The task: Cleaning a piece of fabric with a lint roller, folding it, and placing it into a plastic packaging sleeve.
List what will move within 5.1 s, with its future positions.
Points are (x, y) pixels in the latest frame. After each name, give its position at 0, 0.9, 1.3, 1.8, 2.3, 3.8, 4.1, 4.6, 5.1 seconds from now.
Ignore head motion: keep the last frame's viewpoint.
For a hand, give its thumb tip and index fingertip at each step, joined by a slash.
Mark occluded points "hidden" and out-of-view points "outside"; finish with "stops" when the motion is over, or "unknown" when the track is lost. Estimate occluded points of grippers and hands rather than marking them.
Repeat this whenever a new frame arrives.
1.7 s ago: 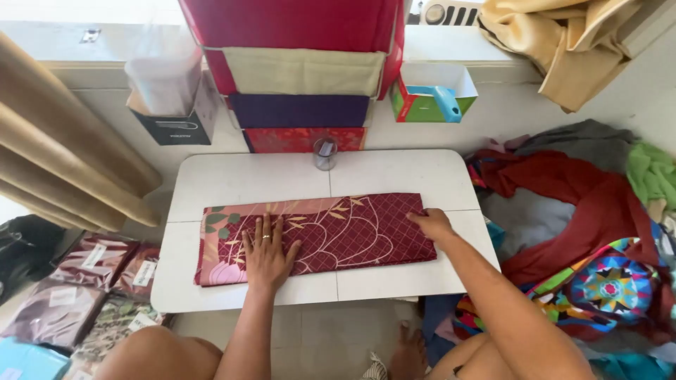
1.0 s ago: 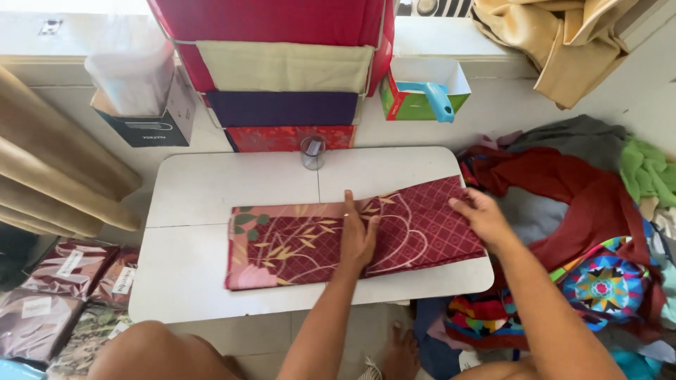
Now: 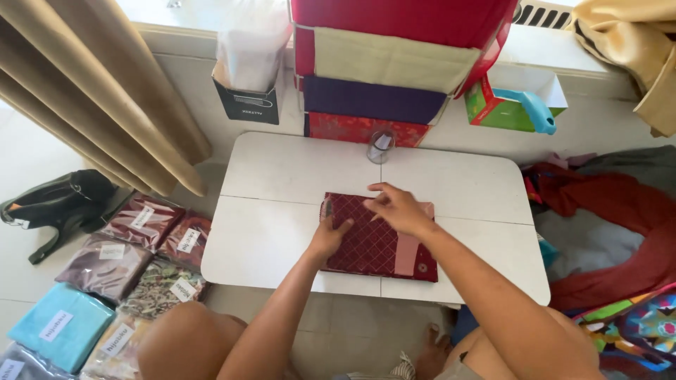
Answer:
maroon patterned fabric: (378, 239) (370, 231) (371, 225) stops
blue lint roller: (529, 106) (529, 106) (529, 106) (529, 106) (506, 94) (415, 197) (419, 207) (383, 228) (427, 233)
left hand: (362, 219)/(355, 212) (368, 249)/(352, 212) (367, 249)/(365, 218) unknown
right hand: (367, 204)/(367, 189) (372, 234)/(391, 199) (379, 211)/(383, 174) (492, 100)/(539, 69) (514, 142)/(526, 111) (428, 210)/(428, 198) (432, 226)/(432, 213) (408, 234)/(397, 219) (458, 233)/(432, 225)

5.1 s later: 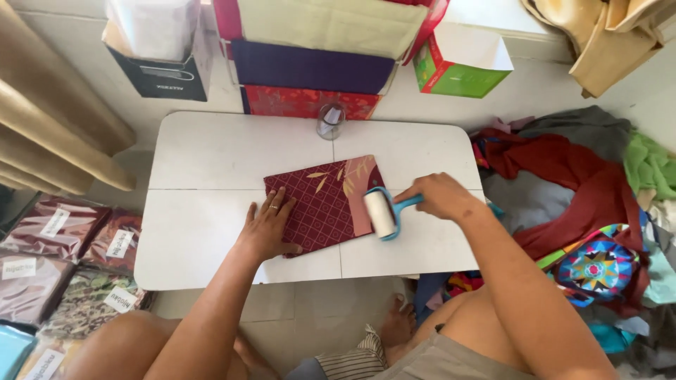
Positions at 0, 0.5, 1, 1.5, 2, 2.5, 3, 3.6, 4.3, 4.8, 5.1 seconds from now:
blue lint roller: (388, 211) (388, 211) (355, 221) (305, 245) (314, 246) (349, 192) (304, 199) (310, 173) (301, 178) (392, 161) (374, 173)
left hand: (299, 252)/(293, 201) (290, 250)/(292, 200) (283, 253)/(288, 203) (257, 234)/(278, 211) (284, 240)/(277, 209) (279, 246)/(275, 209) (261, 229)/(264, 202) (253, 224)/(261, 196) (268, 220)/(272, 197) (287, 225)/(283, 205) (296, 243)/(292, 207)
right hand: (418, 209)/(393, 203) (421, 207)/(395, 202) (385, 211)/(359, 210) (342, 237)/(318, 234) (351, 239)/(327, 232) (380, 192)/(363, 179) (334, 196)/(316, 184) (341, 172)/(323, 162) (333, 176)/(312, 165) (412, 176)/(404, 160) (388, 187)/(385, 174)

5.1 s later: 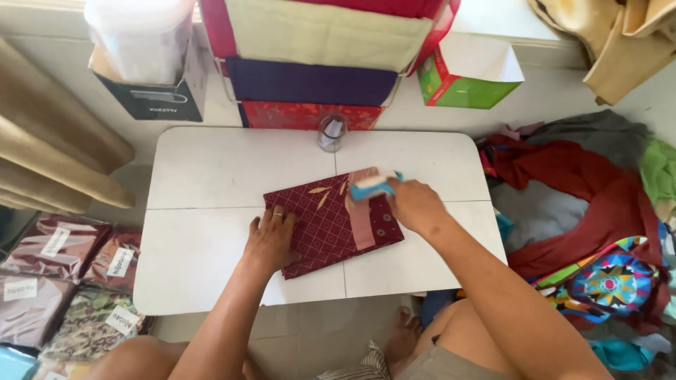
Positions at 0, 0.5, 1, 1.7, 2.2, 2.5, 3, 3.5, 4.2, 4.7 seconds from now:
blue lint roller: (376, 187) (381, 189) (375, 218) (395, 233) (292, 257) (308, 246) (285, 192) (313, 192) (397, 161) (480, 65)
left hand: (298, 259)/(293, 221) (300, 262)/(294, 220) (300, 267)/(296, 219) (300, 267)/(297, 218) (274, 227)/(277, 204) (263, 220)/(269, 199) (264, 218)/(268, 201) (280, 233)/(295, 211) (286, 228)/(291, 214) (289, 204)/(291, 180)
right hand: (391, 199)/(389, 185) (397, 207)/(395, 196) (392, 237)/(388, 224) (427, 233)/(400, 226) (322, 261)/(300, 249) (319, 262)/(317, 241) (298, 207)/(290, 189) (344, 188)/(324, 183) (440, 167)/(425, 149) (491, 90)/(500, 63)

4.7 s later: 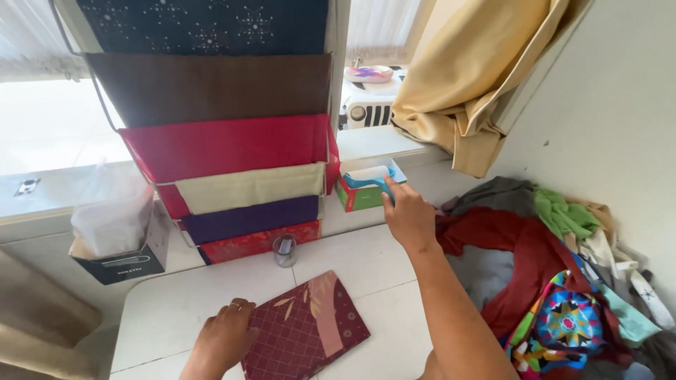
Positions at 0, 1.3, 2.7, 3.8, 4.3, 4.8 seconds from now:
maroon patterned fabric: (303, 328) (301, 291) (299, 343) stops
blue lint roller: (373, 180) (382, 188) (350, 333) (330, 286) (351, 334) (307, 368)
left hand: (252, 331)/(252, 305) (252, 329)/(254, 313) outside/(257, 336) outside/(257, 335) outside/(259, 335) outside/(260, 342)
right hand: (384, 196)/(385, 177) (346, 284)/(346, 276) (371, 331)/(367, 315) (349, 306)/(344, 290) (367, 337)/(363, 319) (338, 364)/(320, 357)

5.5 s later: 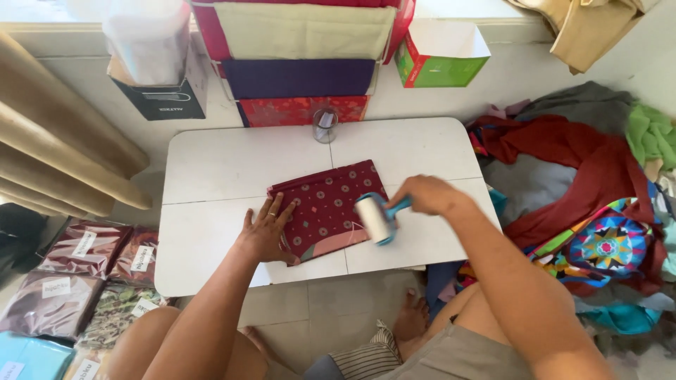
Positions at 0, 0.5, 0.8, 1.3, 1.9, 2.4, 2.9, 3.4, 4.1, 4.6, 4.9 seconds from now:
blue lint roller: (379, 217) (305, 243) (328, 235) (374, 195) (323, 203) (299, 208) (340, 177) (307, 185) (369, 173) (370, 177) (370, 199)
left hand: (297, 264)/(293, 204) (286, 262)/(290, 206) (262, 229)/(283, 212) (289, 250)/(283, 208) (265, 233)/(270, 203) (255, 223)/(263, 203) (253, 220)/(262, 200) (255, 219)/(266, 206) (277, 218)/(279, 204) (291, 231)/(290, 205) (292, 239)/(289, 203)
right hand: (412, 210)/(386, 208) (350, 242)/(319, 239) (357, 229)/(330, 231) (403, 192)/(379, 187) (345, 196)/(323, 196) (325, 201)/(302, 199) (364, 168)/(344, 169) (326, 178)/(307, 178) (391, 167)/(372, 164) (382, 188)/(378, 179) (385, 197)/(384, 190)

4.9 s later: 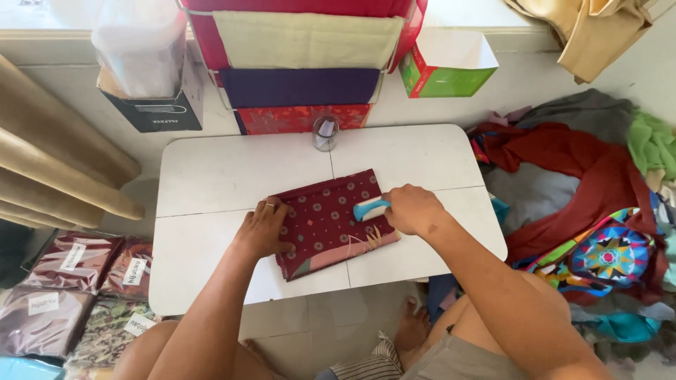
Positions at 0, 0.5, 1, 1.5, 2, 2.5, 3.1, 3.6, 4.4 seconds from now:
maroon patterned fabric: (332, 224) (332, 224) (332, 224) (332, 224) (332, 224) (332, 224) (335, 228) (334, 226) (316, 225)
blue lint roller: (372, 209) (375, 217) (346, 239) (407, 220) (473, 46) (466, 73) stops
left hand: (291, 250)/(288, 213) (295, 261)/(291, 212) (294, 269)/(291, 211) (291, 259)/(290, 209) (295, 244)/(291, 206) (268, 230)/(271, 217) (343, 215)/(326, 189) (363, 195)/(331, 174) (285, 203)/(281, 199)
right hand: (387, 208)/(385, 200) (394, 227)/(394, 221) (381, 242)/(360, 234) (436, 215)/(415, 200) (481, 70)/(489, 40) (383, 162)/(401, 126) (373, 207)/(392, 190) (374, 203)/(375, 199) (306, 215)/(308, 199)

